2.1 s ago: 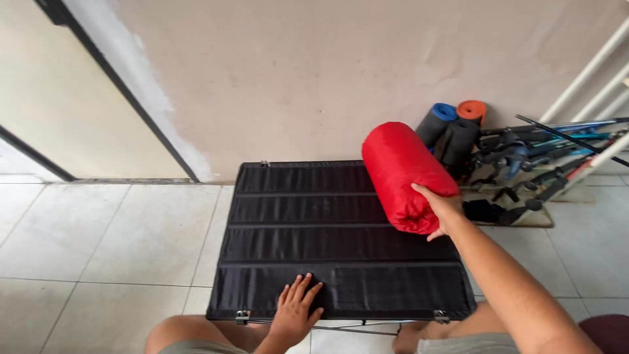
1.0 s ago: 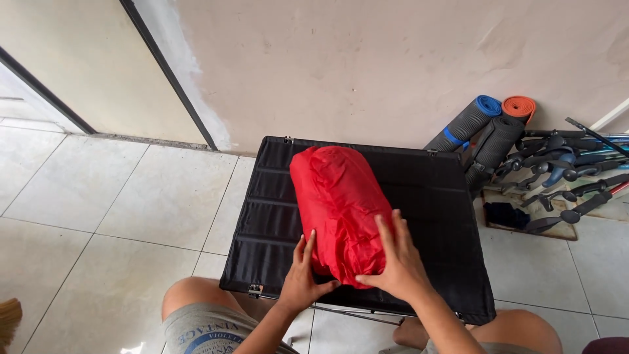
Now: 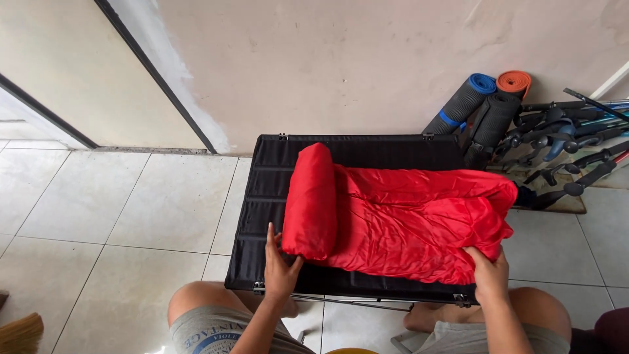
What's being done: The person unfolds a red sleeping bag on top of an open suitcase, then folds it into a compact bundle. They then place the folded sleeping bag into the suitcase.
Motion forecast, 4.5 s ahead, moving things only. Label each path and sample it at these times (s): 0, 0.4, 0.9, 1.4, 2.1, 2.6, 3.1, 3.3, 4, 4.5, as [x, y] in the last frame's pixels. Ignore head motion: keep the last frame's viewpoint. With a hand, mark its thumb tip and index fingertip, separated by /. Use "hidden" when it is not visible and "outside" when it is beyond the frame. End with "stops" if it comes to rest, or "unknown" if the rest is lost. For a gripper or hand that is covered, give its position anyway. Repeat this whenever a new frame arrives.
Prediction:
red sleeping bag: [388, 218] [388, 218] [374, 220] [377, 218] [367, 217] [371, 223] [370, 225] [371, 221] [369, 228] [369, 228]
left hand: [302, 256]/[269, 225] [284, 250]/[287, 218] [267, 247]/[218, 217] [229, 240]/[216, 237] [291, 241]/[286, 199] [271, 267]/[268, 227] [268, 269]/[272, 228] [268, 247]/[268, 217] [262, 312]/[259, 282] [260, 234]/[224, 214]
right hand: [464, 246]/[476, 235] [462, 248]/[474, 239] [475, 244]/[521, 229] [433, 249]/[444, 221] [426, 250]/[425, 208] [458, 278]/[454, 249] [458, 273]/[450, 242] [454, 252]/[450, 238] [460, 298]/[455, 263] [451, 299]/[445, 264]

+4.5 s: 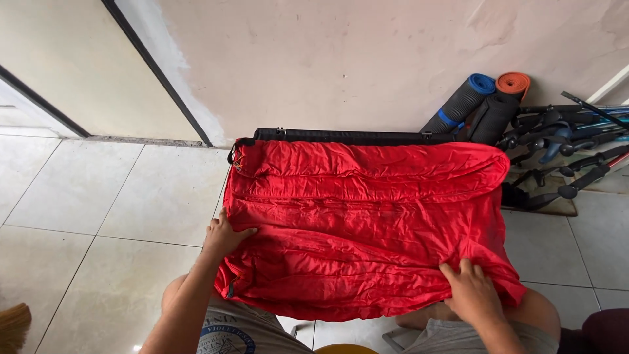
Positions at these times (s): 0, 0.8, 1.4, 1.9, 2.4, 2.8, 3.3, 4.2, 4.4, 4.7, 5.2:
red sleeping bag: [368, 226] [376, 215] [369, 216] [370, 213] [357, 224] [357, 224] [393, 224] [384, 217] [382, 212] [374, 205] [366, 213]
left hand: [257, 230]/[221, 208] [282, 250]/[261, 228] [282, 196]/[276, 194] [246, 208]/[249, 215] [274, 239]/[249, 229] [254, 232]/[253, 247] [319, 280]/[304, 301] [279, 193]/[278, 175] [279, 233]/[264, 215] [294, 279]/[277, 258] [265, 179]/[254, 139]
right hand: [447, 300]/[442, 265] [457, 229]/[478, 205] [382, 257]/[424, 251] [434, 209]/[445, 198] [419, 240]/[459, 219] [433, 263]/[448, 229] [436, 205]/[450, 175] [428, 278]/[439, 248] [450, 257]/[450, 229] [458, 224]/[461, 193] [439, 260]/[470, 272]

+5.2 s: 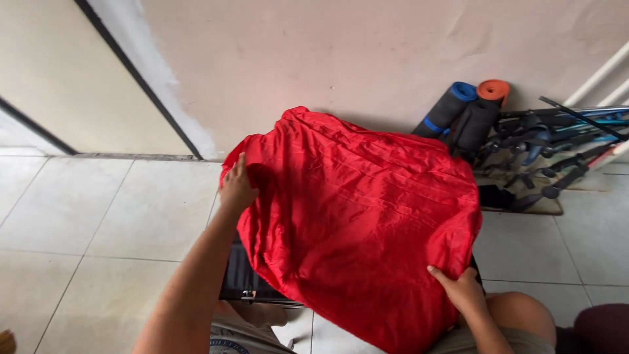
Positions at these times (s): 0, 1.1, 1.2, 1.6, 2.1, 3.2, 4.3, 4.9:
red sleeping bag: [356, 221] [352, 214] [355, 213] [351, 215] [354, 262] [346, 236] [351, 234] [344, 227]
left hand: [254, 192]/[242, 153] [225, 247]/[213, 240] [211, 225]/[232, 246] [221, 250]/[207, 249] [230, 263]/[218, 236] [241, 203]/[228, 185] [222, 188]/[214, 178] [284, 241]/[271, 214]
right hand: [429, 265]/[460, 275] [468, 231]/[481, 237] [471, 232]/[483, 238] [494, 236]/[501, 242] [465, 256]/[478, 242] [452, 200]/[462, 192] [470, 187]/[480, 187] [415, 229]/[424, 209]

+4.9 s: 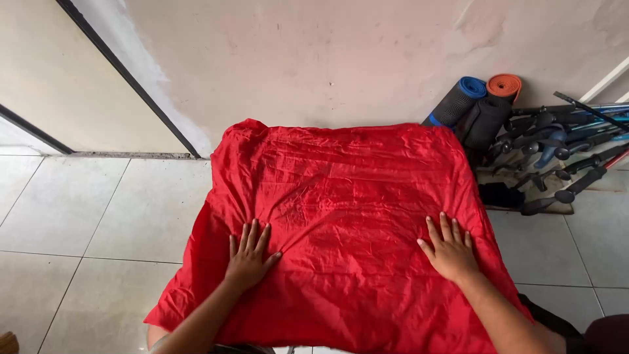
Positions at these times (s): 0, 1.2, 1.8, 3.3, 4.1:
red sleeping bag: [344, 236] [342, 250] [342, 243] [334, 225] [337, 227]
left hand: [280, 252]/[267, 222] [328, 296]/[327, 278] [191, 244]/[167, 231] [285, 309]/[283, 286] [293, 269]/[294, 241]
right hand: [419, 239]/[428, 216] [380, 301]/[376, 292] [473, 321]/[499, 286] [468, 282]/[484, 264] [478, 281]/[482, 265]

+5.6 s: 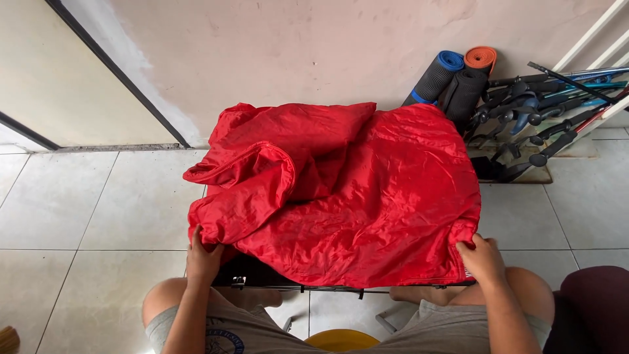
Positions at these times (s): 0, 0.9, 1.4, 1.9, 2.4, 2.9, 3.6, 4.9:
left hand: [224, 243]/[198, 226] [456, 243]/[460, 227] [458, 239]/[458, 241] [458, 297]/[454, 293] [453, 256]/[461, 242] [456, 250]/[460, 243] [459, 260]/[455, 253] [453, 230]/[453, 236]
right hand: [453, 243]/[464, 245] [478, 223]/[462, 224] [462, 220]/[464, 230] [476, 217]/[472, 224] [470, 223]/[472, 228] [463, 226]/[462, 222] [464, 234]/[468, 230] [466, 242]/[460, 221]

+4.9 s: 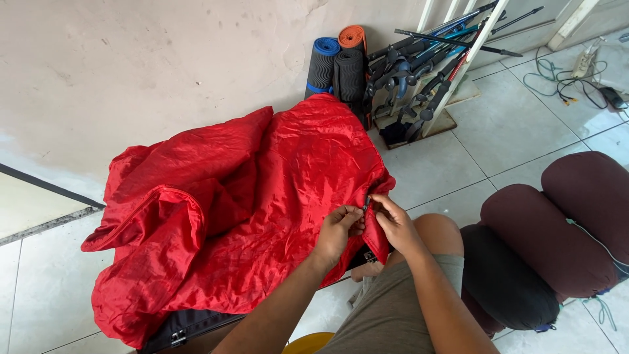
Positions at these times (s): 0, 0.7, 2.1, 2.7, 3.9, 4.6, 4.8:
red sleeping bag: [246, 216] [248, 217] [254, 216] [240, 208] [251, 201] stops
left hand: [360, 210]/[363, 214] [358, 211]/[361, 215] [302, 260]/[298, 261] [246, 277]/[243, 279] [130, 329]/[124, 337] [198, 309]/[165, 287] [170, 291]/[171, 289]
right hand: [377, 215]/[366, 197] [371, 219]/[366, 205] [413, 194]/[414, 189] [345, 216]/[345, 190] [300, 223]/[306, 222] [228, 323]/[213, 295] [228, 314]/[228, 289]

